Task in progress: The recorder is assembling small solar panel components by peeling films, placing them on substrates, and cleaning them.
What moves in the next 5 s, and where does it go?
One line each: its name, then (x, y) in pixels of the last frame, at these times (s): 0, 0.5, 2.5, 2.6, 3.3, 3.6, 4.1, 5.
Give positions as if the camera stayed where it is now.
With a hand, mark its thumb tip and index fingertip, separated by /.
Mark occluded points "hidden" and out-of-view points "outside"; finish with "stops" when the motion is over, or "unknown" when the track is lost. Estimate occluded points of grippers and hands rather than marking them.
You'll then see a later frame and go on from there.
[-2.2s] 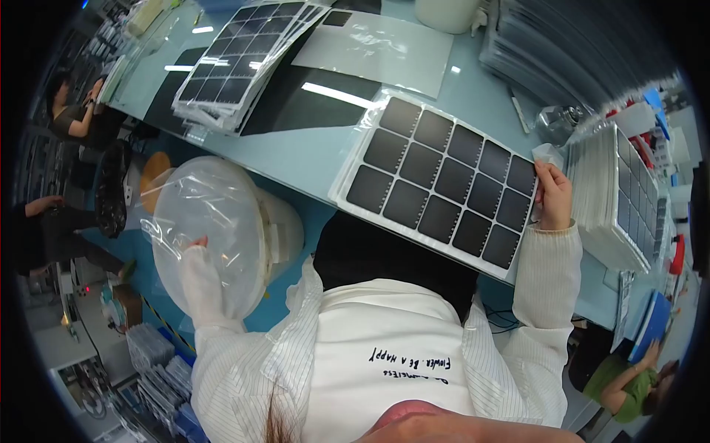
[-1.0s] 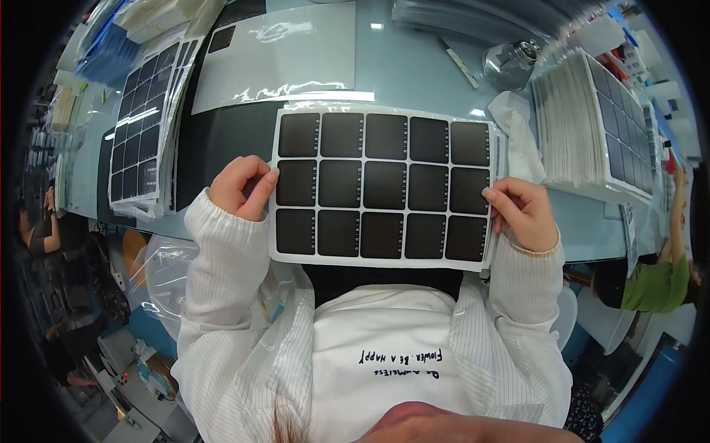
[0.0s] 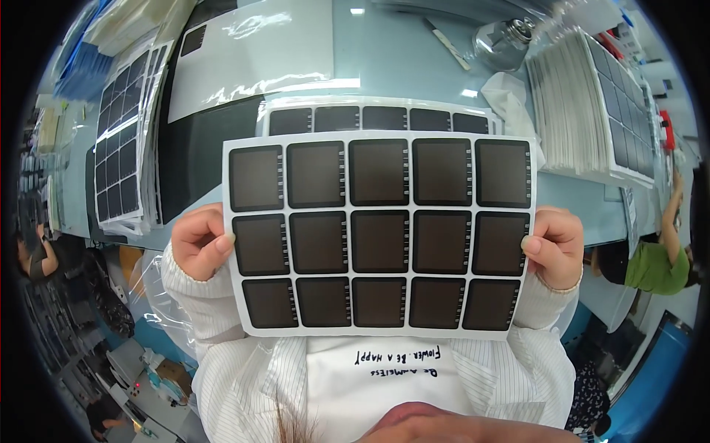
white sheet of dark square panels: (379, 240) (364, 238) (421, 191) (421, 190) (461, 109) (516, 96) (625, 100) (597, 95)
left hand: (228, 239)/(224, 248) (214, 238)/(212, 247) (246, 179)/(244, 198) (245, 183)/(244, 201) (210, 133)/(206, 147) (267, 68)/(255, 82) (606, 52)/(579, 47) (458, 144)/(466, 100)
right hand: (528, 241)/(530, 253) (515, 245)/(522, 260) (567, 186)/(568, 204) (565, 188)/(566, 207) (619, 189)/(609, 193) (646, 203)/(637, 202) (681, 148)/(673, 142) (660, 132)/(654, 133)

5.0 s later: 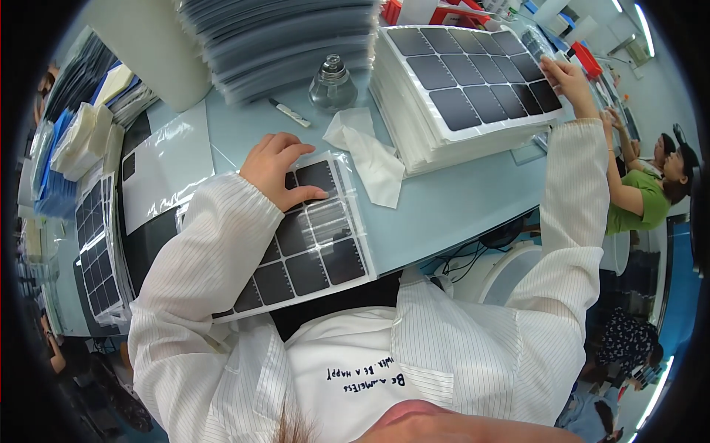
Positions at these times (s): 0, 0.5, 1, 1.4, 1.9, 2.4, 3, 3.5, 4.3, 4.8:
white sheet of dark square panels: (272, 244) (272, 244) (272, 244) (266, 241) (268, 242) (268, 243) (268, 246) (252, 255) (259, 270) (268, 282)
clear plastic film: (272, 244) (272, 244) (272, 244) (270, 238) (263, 251) (188, 353) (193, 361) (150, 366) (150, 366) hidden
left hand: (317, 190)/(310, 152) (316, 189)/(309, 158) (318, 192)/(315, 160) (317, 182)/(310, 166) (287, 213)/(284, 209) (133, 388)/(136, 390) (170, 384)/(166, 385) (181, 279)/(180, 281) (176, 296)/(173, 305) (172, 306)/(172, 315)
right hand: (544, 61)/(542, 67) (442, 163)/(441, 146) (340, 172)/(332, 152) (330, 170)/(323, 158) (328, 146)/(331, 155) (337, 143)/(340, 153) (339, 145)/(340, 154) (347, 205)/(352, 211) (354, 230)/(370, 242) (370, 246)/(385, 257)

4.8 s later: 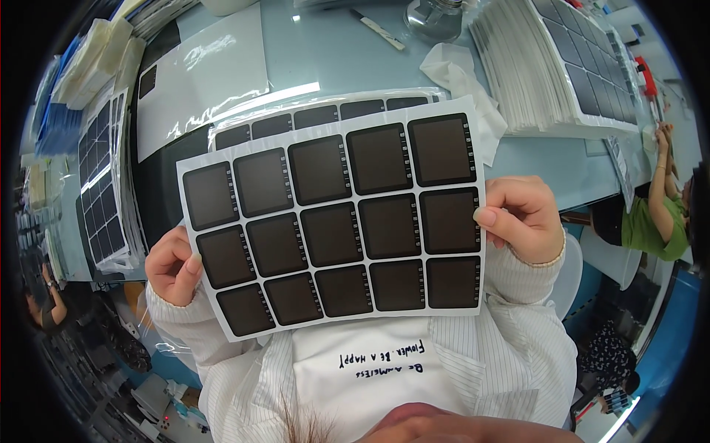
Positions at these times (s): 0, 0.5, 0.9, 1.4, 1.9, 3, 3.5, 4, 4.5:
white sheet of dark square panels: (331, 234) (341, 225) (341, 215) (351, 186) (379, 183) (434, 64) (564, 44) (588, 59) (560, 46)
left hand: (194, 259)/(192, 269) (200, 245)/(199, 259) (197, 230)/(198, 247) (201, 202)/(201, 225) (216, 204)/(219, 221) (141, 160)/(143, 164) outside (552, 26)/(533, 29) (430, 123)/(427, 88)
right hand: (482, 212)/(489, 227) (499, 190)/(504, 212) (502, 176)/(502, 197) (515, 139)/(510, 158) (543, 144)/(544, 162) (624, 135)/(618, 112) (662, 106)/(652, 96) (642, 70)/(633, 68) (634, 68)/(626, 69)

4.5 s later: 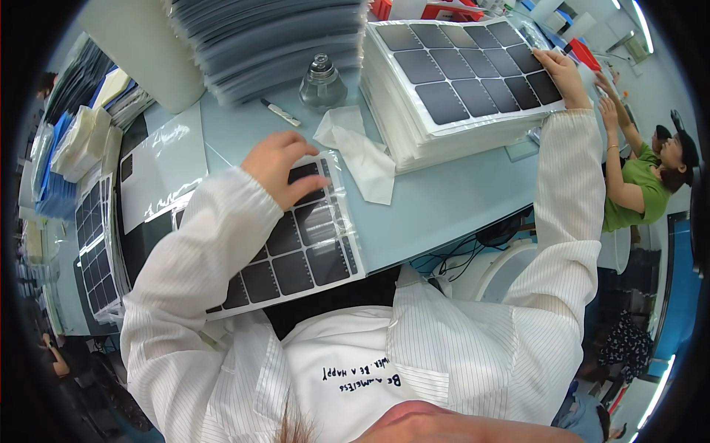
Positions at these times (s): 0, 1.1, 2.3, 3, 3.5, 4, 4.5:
white sheet of dark square panels: (466, 65) (441, 69) stops
white sheet of dark square panels: (266, 239) (266, 239) (274, 229) (268, 235) (266, 240) (258, 255) (259, 268)
clear plastic film: (266, 239) (266, 239) (186, 378) (189, 380) (145, 363) (145, 363) hidden
left hand: (320, 180)/(315, 153) (298, 171)/(298, 164) (131, 399)/(134, 392) (171, 376)/(172, 378) (180, 278)/(177, 284) (178, 278)/(177, 290) (161, 284)/(164, 296)
right hand: (537, 50)/(531, 56) (457, 161)/(456, 143) (323, 135)/(328, 147) (322, 139)/(327, 153) (343, 195)/(347, 203) (334, 222)/(344, 233) (352, 238)/(366, 250)

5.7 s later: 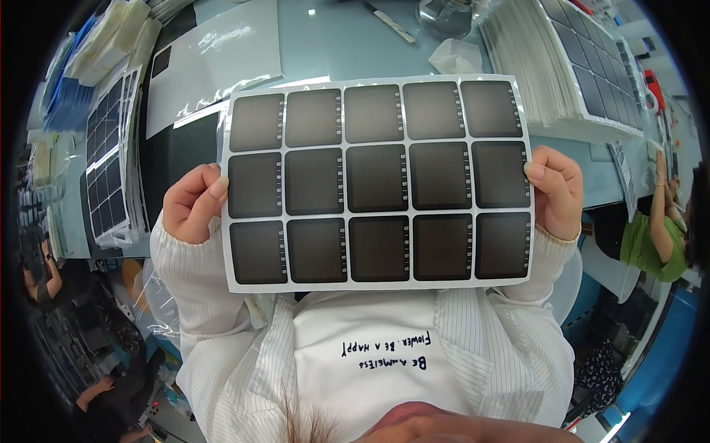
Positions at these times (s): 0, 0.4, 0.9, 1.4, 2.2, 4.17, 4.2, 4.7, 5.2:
white sheet of dark square panels: (377, 177) (377, 166) (378, 151) (389, 78) (546, 14) (593, 59) stops
clear plastic film: hidden hidden hidden (343, 159) (343, 159) (343, 159) (343, 159) (351, 158) (286, 196)
left hand: (219, 186)/(219, 204) (220, 174)/(222, 191) (210, 173)/(210, 187) (170, 148)/(165, 158) outside (435, 130)/(440, 91) (435, 129)/(440, 92) (430, 89)/(434, 85) (218, 238)/(216, 237)
right hand: (531, 167)/(531, 184) (528, 148)/(526, 166) (538, 153)/(533, 165) (576, 126)/(564, 129) (660, 114)/(650, 105) (461, 112)/(462, 92) (459, 108)/(459, 89) (448, 77)/(446, 83) (446, 79)/(444, 87)

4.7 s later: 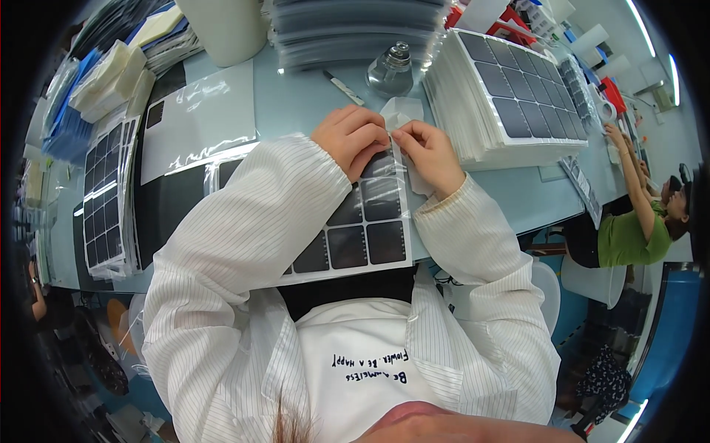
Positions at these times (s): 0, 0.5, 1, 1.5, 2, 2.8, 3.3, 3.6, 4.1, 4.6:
white sheet of dark square panels: (313, 208) (314, 201) (332, 195) (335, 201) (312, 218) (305, 248) (298, 269) (302, 258) (321, 253) (334, 232)
clear plastic film: (317, 208) (264, 244) (160, 353) (165, 338) (145, 333) (145, 333) hidden hidden hidden hidden
left hand: (378, 145)/(380, 141) (205, 276)/(203, 275) (131, 394)/(135, 395) (141, 346)/(141, 350) (204, 234)/(199, 239) (194, 256)/(189, 269) (187, 265)/(183, 280) (187, 255)/(184, 272) (199, 253)/(198, 269) (206, 236)/(205, 255)
right hand: (396, 132)/(395, 137) (396, 133)/(395, 141) (406, 128)/(402, 135) (407, 131)/(402, 137) (399, 182)/(399, 188) (409, 216)/(416, 229) (418, 239)/(426, 249) (424, 218)/(430, 232) (448, 211)/(449, 227) (462, 188)/(462, 203)

